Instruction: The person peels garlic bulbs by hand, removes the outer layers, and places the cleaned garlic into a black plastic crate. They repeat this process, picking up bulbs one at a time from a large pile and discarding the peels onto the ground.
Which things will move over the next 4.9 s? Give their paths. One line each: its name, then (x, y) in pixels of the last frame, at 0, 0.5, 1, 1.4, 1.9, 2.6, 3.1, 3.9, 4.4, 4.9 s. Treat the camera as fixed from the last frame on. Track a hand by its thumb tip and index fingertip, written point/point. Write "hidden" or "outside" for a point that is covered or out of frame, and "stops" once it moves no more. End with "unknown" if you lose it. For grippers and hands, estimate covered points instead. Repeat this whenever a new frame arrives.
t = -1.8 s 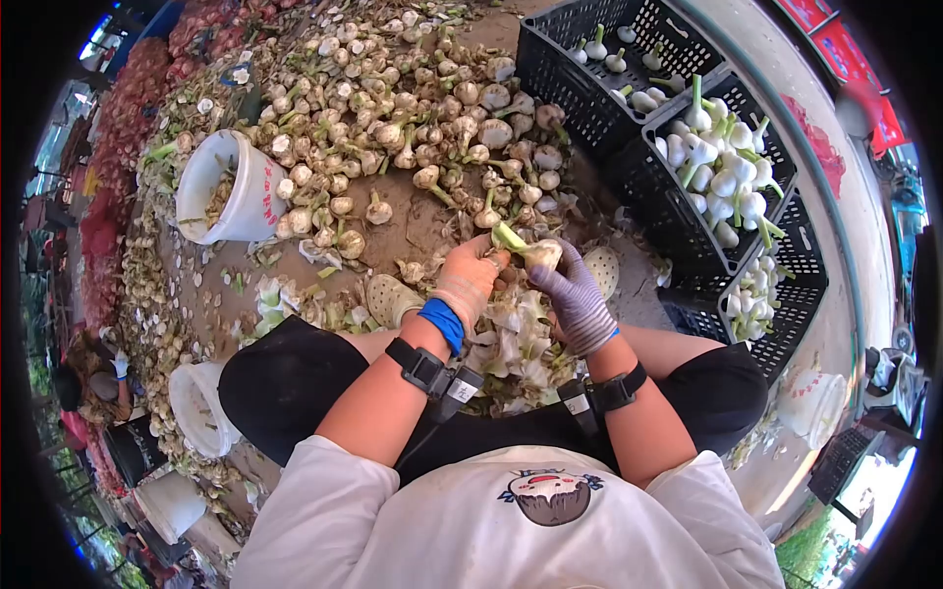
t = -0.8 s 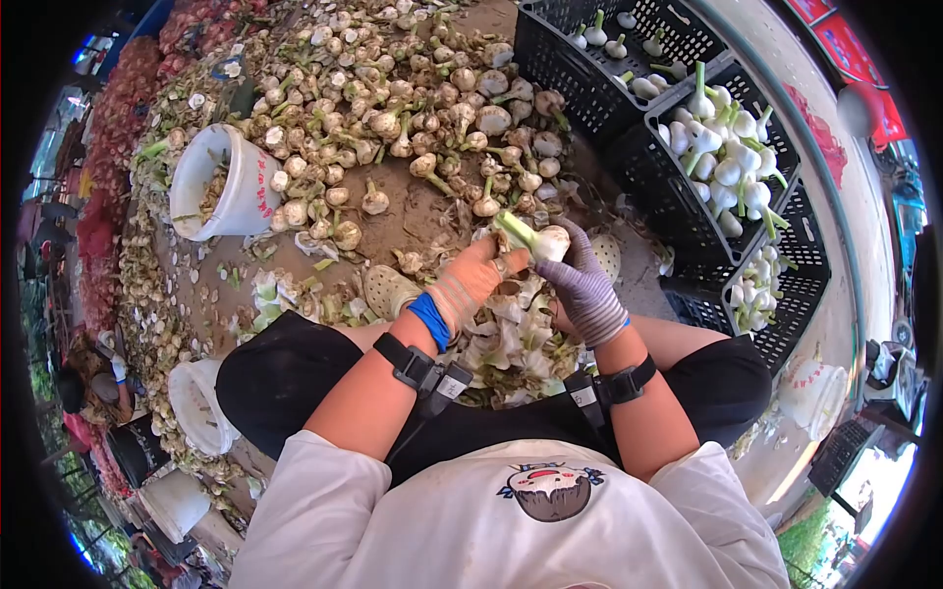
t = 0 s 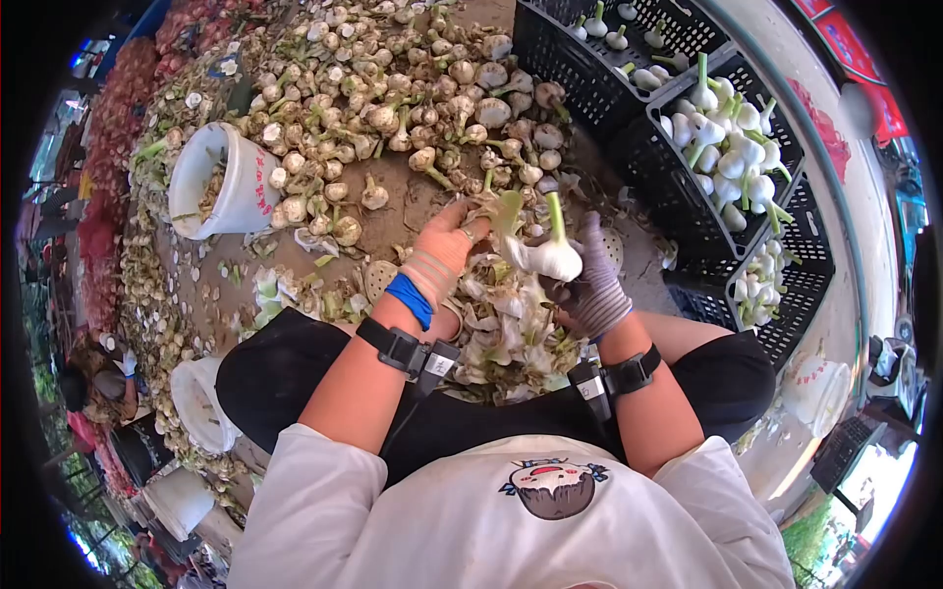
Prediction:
garlic bulb with green stem: (557, 259) (538, 231) outside hidden hidden hidden hidden hidden hidden hidden
garlic bulb with green stem: (346, 230) (346, 230) (339, 221) (454, 216) (522, 284) (561, 268) (539, 244) (552, 262) (569, 159) hidden
left hand: (486, 239)/(491, 214) (485, 301)/(496, 266) (348, 228)/(339, 221) (459, 193)/(458, 195) (526, 259)/(501, 238) (533, 278)/(534, 253) (523, 249)/(532, 245) (494, 228)/(505, 216) (512, 259)/(503, 227) (429, 178)/(425, 171)
right hand: (577, 218)/(541, 237) (559, 209)/(532, 217) (564, 107)/(540, 117) (471, 247)/(478, 193) (513, 302)/(527, 250) (585, 232)/(534, 247) (540, 259)/(562, 220) (589, 223)/(539, 245) (613, 156)/(578, 151) (553, 175)/(534, 186)

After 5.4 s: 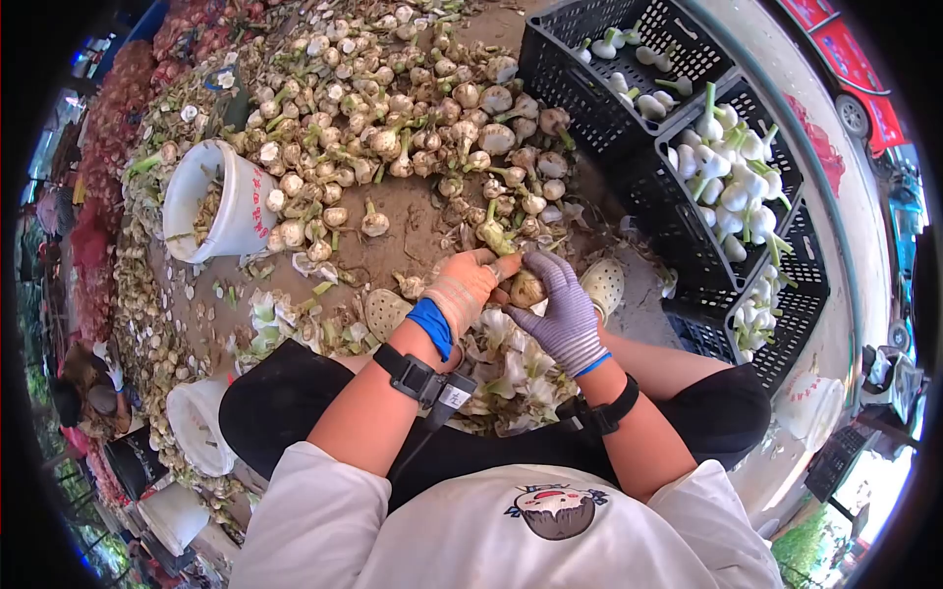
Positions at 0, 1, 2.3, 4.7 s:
garlic bulb with long thick stem: (525, 284) (555, 329) (549, 283) hidden
garlic bulb with short stem: (374, 224) (374, 224) (374, 224) (565, 286)
left hand: (521, 258)/(513, 262) (498, 343)/(518, 325) (513, 358)/(532, 337) (524, 320)/(524, 278)
right hand: (513, 310)/(531, 257) (573, 290)/(555, 290) (563, 265)/(538, 262) (574, 278)/(549, 279)

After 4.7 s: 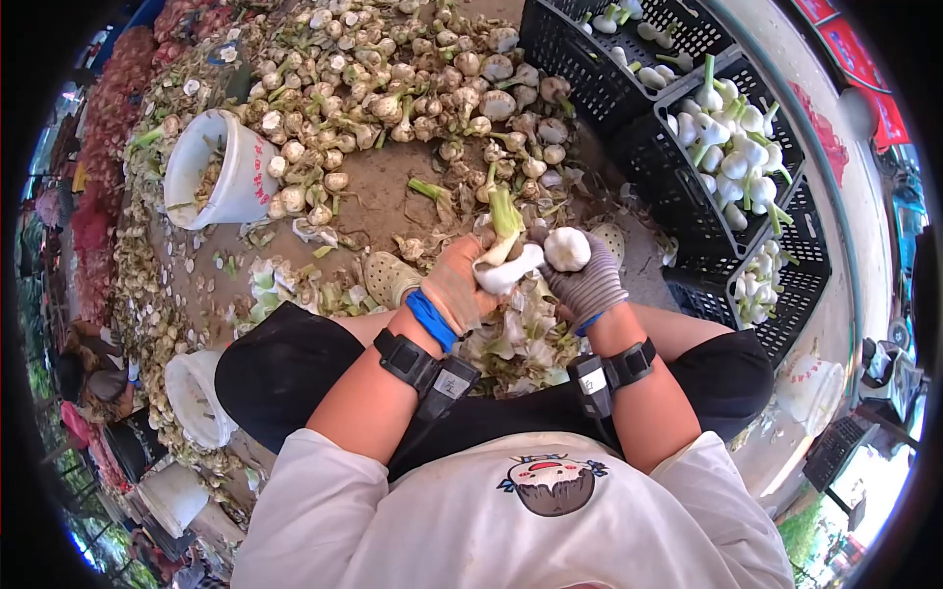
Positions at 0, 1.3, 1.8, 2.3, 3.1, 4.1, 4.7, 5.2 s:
small garlic bulb: hidden (541, 249) (560, 267) (571, 245) (584, 232) hidden hidden hidden
garlic bulb with slender stem: (488, 191) (488, 191) (488, 191) (488, 191) (488, 191) (548, 237) (554, 247) (565, 236)
left hand: (523, 265)/(522, 223) (520, 230)/(515, 224) (545, 278)/(538, 259) (539, 267)/(543, 244) (553, 244)/(553, 234) (549, 201)/(537, 214) (553, 239)/(544, 239) (557, 235)/(551, 226)
right hand: (574, 232)/(549, 233) (538, 251)/(543, 225) (577, 244)/(569, 234) (583, 227)/(568, 225) (608, 208)/(587, 210) (542, 243)/(559, 202) (547, 269)/(566, 223) (594, 230)/(572, 222)

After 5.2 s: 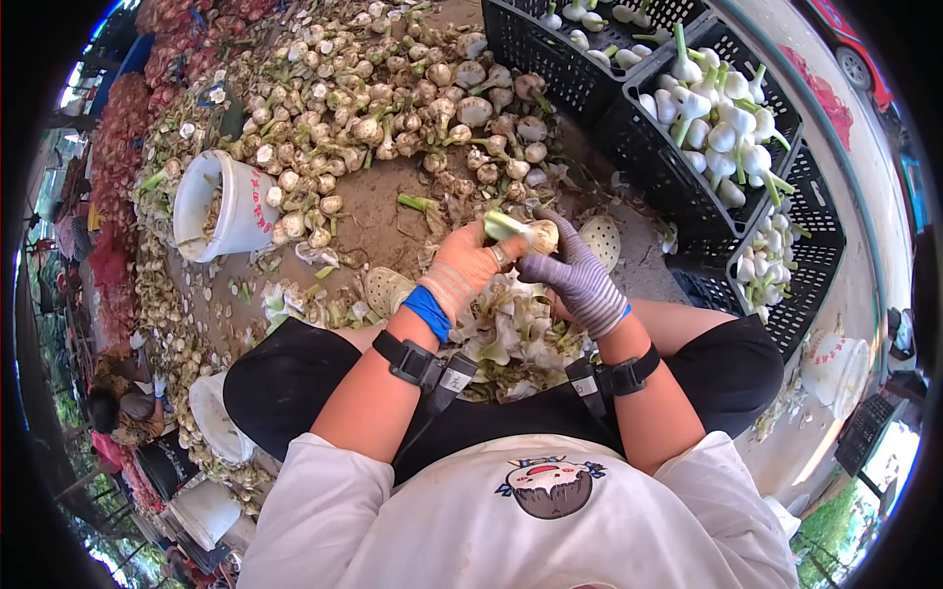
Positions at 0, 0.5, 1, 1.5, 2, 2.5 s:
garlic bulb with slender stem: (539, 236) (550, 261) (545, 252) (781, 206) hidden hidden
small brownish garlic bulb: hidden hidden hidden hidden (514, 235) (546, 254)
left hand: (518, 237)/(515, 228) (495, 225)/(490, 209) (496, 212)/(517, 220) (461, 189)/(475, 172) (509, 210)/(506, 214) (523, 259)/(534, 253)
right hand: (551, 227)/(536, 221) (573, 210)/(533, 238) (554, 221)/(540, 227) (627, 166)/(585, 166) (516, 254)/(518, 206) (554, 219)/(541, 223)

